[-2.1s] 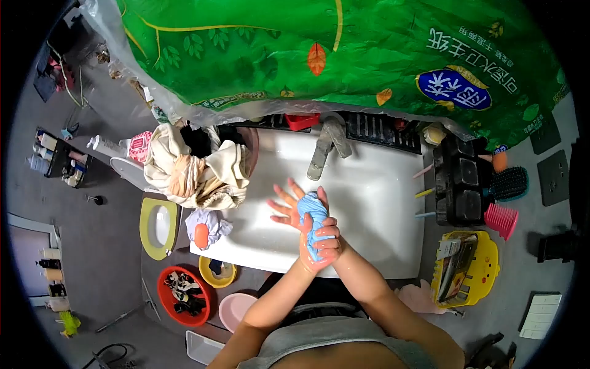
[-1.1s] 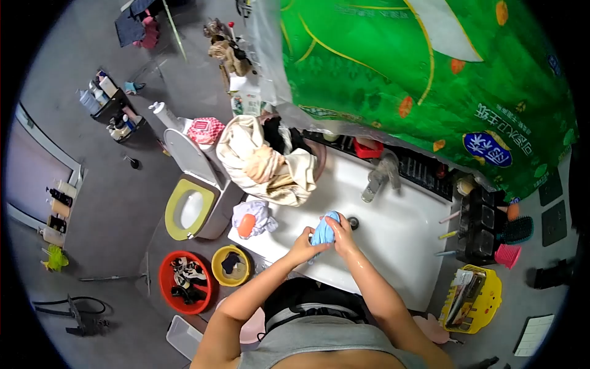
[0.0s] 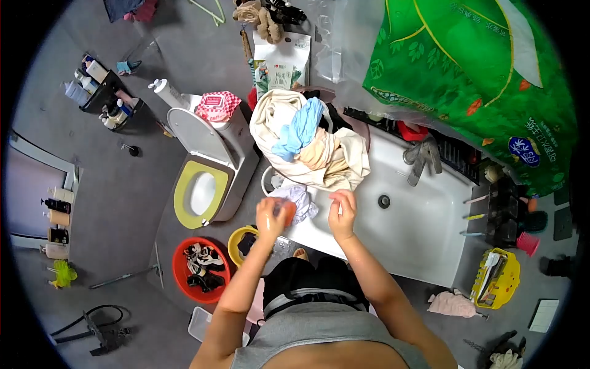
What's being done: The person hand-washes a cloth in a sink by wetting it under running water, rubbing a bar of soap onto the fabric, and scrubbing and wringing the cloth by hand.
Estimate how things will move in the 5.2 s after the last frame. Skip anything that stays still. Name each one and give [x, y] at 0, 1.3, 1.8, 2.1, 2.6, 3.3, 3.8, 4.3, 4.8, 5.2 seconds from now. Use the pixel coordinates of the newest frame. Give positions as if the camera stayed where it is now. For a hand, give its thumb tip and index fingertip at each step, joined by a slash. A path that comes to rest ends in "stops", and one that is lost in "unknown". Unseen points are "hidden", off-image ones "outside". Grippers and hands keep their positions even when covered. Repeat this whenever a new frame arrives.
lavender cloth: [298, 200] [394, 199] [394, 196] [395, 196] [391, 196] [397, 195] [397, 200] [399, 207] stops
orange soap bar: [287, 213] [381, 199] [380, 196] [381, 196] [378, 202] [369, 207] [373, 204] [379, 202] [381, 213] [382, 206]
left hand: [282, 206]/[276, 198] [398, 203]/[393, 200] [399, 201]/[393, 198] [400, 199]/[392, 196] [393, 203]/[392, 194] [390, 200]/[384, 198] [393, 195]/[389, 193] [395, 186]/[399, 188] [397, 198]/[395, 198] [396, 195]/[399, 191]
right hand: [335, 201]/[332, 194] [438, 158]/[432, 162] [438, 153]/[434, 159] [440, 156]/[436, 163] [403, 194]/[396, 190] [414, 195]/[404, 190] [407, 202]/[404, 198] [413, 198]/[403, 199] [416, 200]/[408, 200] [413, 212]/[413, 213]

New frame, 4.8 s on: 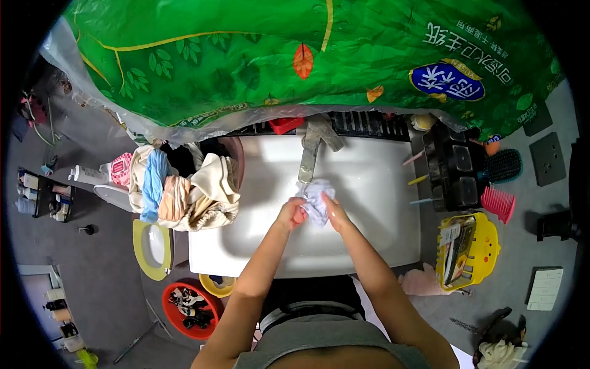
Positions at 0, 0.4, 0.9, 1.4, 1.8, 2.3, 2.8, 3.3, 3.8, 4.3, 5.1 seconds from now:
lavender cloth: [317, 200] [315, 204] [310, 200] [311, 208] [305, 207] [311, 200] [304, 203] [305, 200] [304, 201] [308, 204] [302, 192]
orange soap bar: [300, 215] [293, 210] [291, 209] [289, 216] [283, 210] [294, 217] [287, 216] [284, 212] [285, 233] [297, 205] hidden
left hand: [303, 199]/[301, 199] [295, 198]/[298, 192] [297, 190]/[298, 192] [298, 198]/[300, 198] [291, 192]/[294, 190] [305, 198]/[301, 194] [293, 196]/[295, 193] [292, 195]/[292, 187] [276, 211]/[281, 210] [292, 195]/[298, 192] [314, 197]/[310, 198]
right hand: [325, 194]/[319, 194] [333, 203]/[338, 202] [320, 185]/[315, 187] [315, 192]/[313, 187] [308, 202]/[306, 200] [316, 182]/[317, 188] [310, 183]/[305, 182] [315, 193]/[317, 189] [313, 188]/[299, 189] stops

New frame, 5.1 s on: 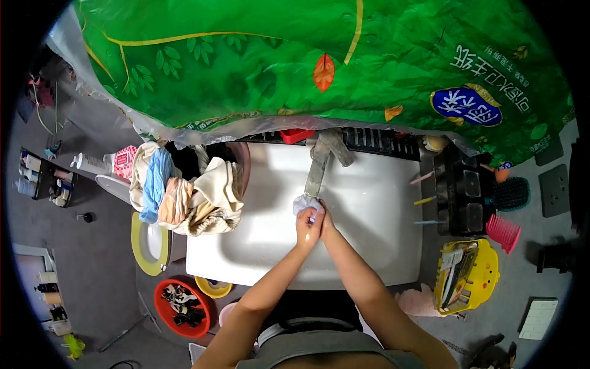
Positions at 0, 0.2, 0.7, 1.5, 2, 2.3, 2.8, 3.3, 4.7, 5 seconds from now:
lavender cloth: [306, 204] [305, 212] [311, 220] [305, 210] [300, 218] [300, 227] [306, 228] [308, 223] [304, 212] [305, 222]
left hand: [318, 210]/[315, 211] [306, 203]/[301, 195] [305, 204]/[310, 200] [300, 202]/[300, 204] [282, 195]/[289, 203] [319, 210]/[319, 216] [306, 200]/[305, 209] [307, 222]/[302, 208] [314, 208]/[314, 214] [290, 197]/[298, 206]
right hand: [319, 201]/[307, 202] [314, 203]/[306, 202] [316, 204]/[304, 206] [317, 206]/[309, 205] [327, 204]/[311, 207] [322, 205]/[306, 208] [321, 205]/[306, 211] [335, 201]/[319, 208] [322, 200]/[307, 208] [331, 203]/[308, 206]

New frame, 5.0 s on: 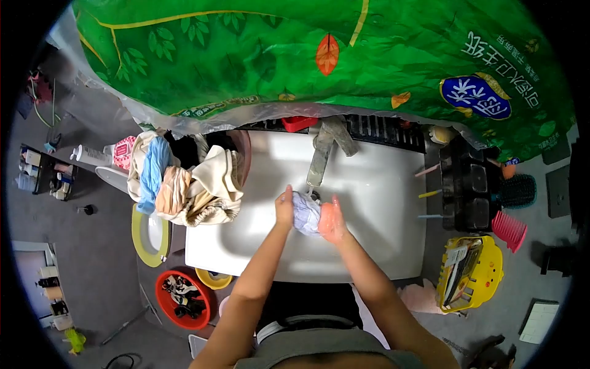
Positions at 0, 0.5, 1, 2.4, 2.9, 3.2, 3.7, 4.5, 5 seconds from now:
lavender cloth: [306, 213] [299, 216] [300, 214] [308, 219] [318, 221] [304, 215] [311, 211] [295, 214] [305, 205]
orange soap bar: [326, 218] [319, 201] hidden hidden hidden [321, 217] [292, 207] [308, 227] [313, 244]
left hand: [292, 187]/[299, 196] [331, 207]/[324, 213] [314, 200]/[312, 206] [313, 198]/[309, 205] [324, 211]/[318, 212] [296, 197]/[293, 196] [298, 206]/[302, 203] [316, 231]/[312, 221] [312, 250]/[318, 233]
right hand: [334, 194]/[310, 197] [322, 191]/[306, 198] [324, 195]/[307, 201] [319, 198]/[303, 206] [326, 197]/[305, 206] [331, 201]/[311, 201] [319, 211]/[315, 201] [320, 208]/[317, 201] [322, 201]/[304, 202]

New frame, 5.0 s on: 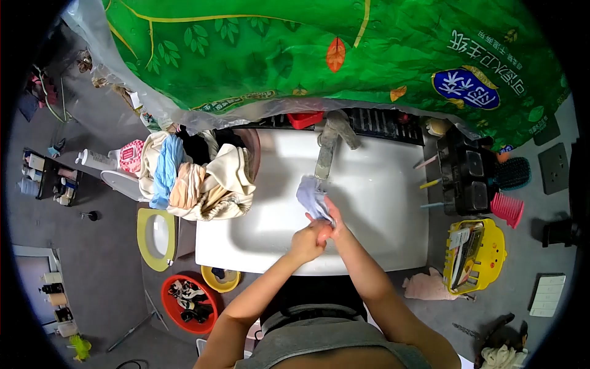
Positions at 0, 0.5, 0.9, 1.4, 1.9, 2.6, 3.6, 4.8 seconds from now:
lavender cloth: [313, 198] [303, 211] [314, 230] [310, 208] [322, 210] [306, 212] [332, 221] [339, 210]
orange soap bar: [324, 234] [321, 223] [311, 204] [325, 203] hidden hidden [346, 209] [362, 164]
left hand: [322, 240]/[328, 223] [322, 232]/[326, 212] [318, 204]/[306, 190] [296, 203]/[297, 194] [324, 212]/[324, 207] [313, 206]/[313, 208] [352, 164]/[362, 145] [363, 151]/[367, 151]
right hand: [329, 194]/[311, 196] [330, 197]/[306, 206] [334, 197]/[305, 201] [331, 191]/[323, 193] [330, 198]/[324, 197] [319, 198]/[311, 196] [352, 193]/[339, 199] [354, 197]/[350, 189]

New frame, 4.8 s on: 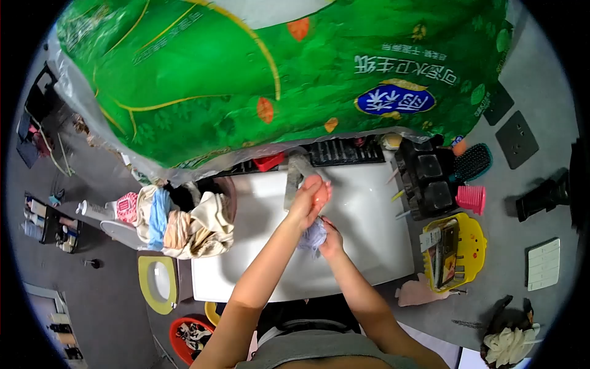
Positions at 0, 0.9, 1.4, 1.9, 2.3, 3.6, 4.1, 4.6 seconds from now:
lavender cloth: [313, 236] [318, 236] [300, 245] [290, 230] [293, 228] [293, 260] [293, 257] [279, 255]
orange soap bar: [318, 192] [320, 146] [320, 146] [319, 148] [316, 150] [327, 157] stops
left hand: [316, 181]/[321, 180] [314, 229]/[314, 226] [294, 236]/[296, 243] [283, 223]/[288, 232] [284, 222]/[289, 231] [293, 236]/[293, 245] [289, 237]/[289, 241] [304, 239]/[302, 248]
right hand: [324, 222]/[319, 216] [325, 223]/[320, 217] [314, 219]/[314, 217] [312, 149]/[319, 141] [308, 151]/[313, 148] [290, 235]/[283, 240] [306, 231]/[304, 244] [298, 236]/[289, 240]

